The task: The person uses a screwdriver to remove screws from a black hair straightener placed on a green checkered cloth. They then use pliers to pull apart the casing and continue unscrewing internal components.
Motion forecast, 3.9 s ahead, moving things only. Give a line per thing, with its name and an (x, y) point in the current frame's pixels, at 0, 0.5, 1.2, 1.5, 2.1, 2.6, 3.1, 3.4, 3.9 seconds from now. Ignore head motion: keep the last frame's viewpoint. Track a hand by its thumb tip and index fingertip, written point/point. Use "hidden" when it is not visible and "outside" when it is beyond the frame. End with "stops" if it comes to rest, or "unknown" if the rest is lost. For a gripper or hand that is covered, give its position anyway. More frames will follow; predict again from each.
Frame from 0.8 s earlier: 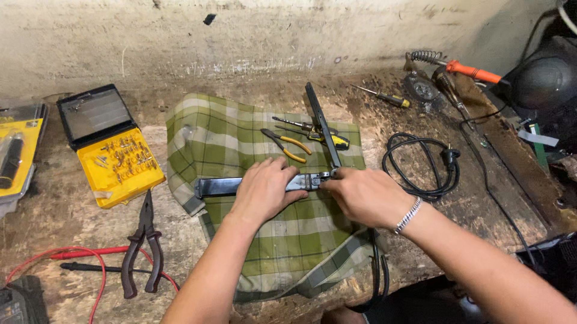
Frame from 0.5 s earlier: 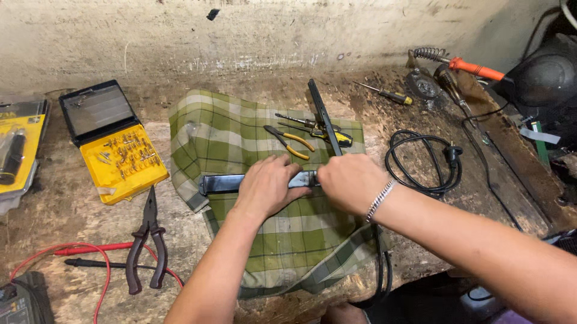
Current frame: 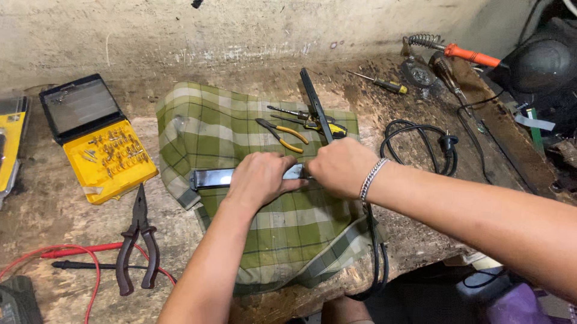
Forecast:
right hand: (320, 168)/(331, 172) (325, 171)/(333, 169) (316, 161)/(320, 151) (321, 166)/(320, 158) (322, 160)/(333, 155) (322, 160)/(323, 156) (322, 167)/(331, 168) (324, 172)/(332, 173) (298, 135)/(292, 125)

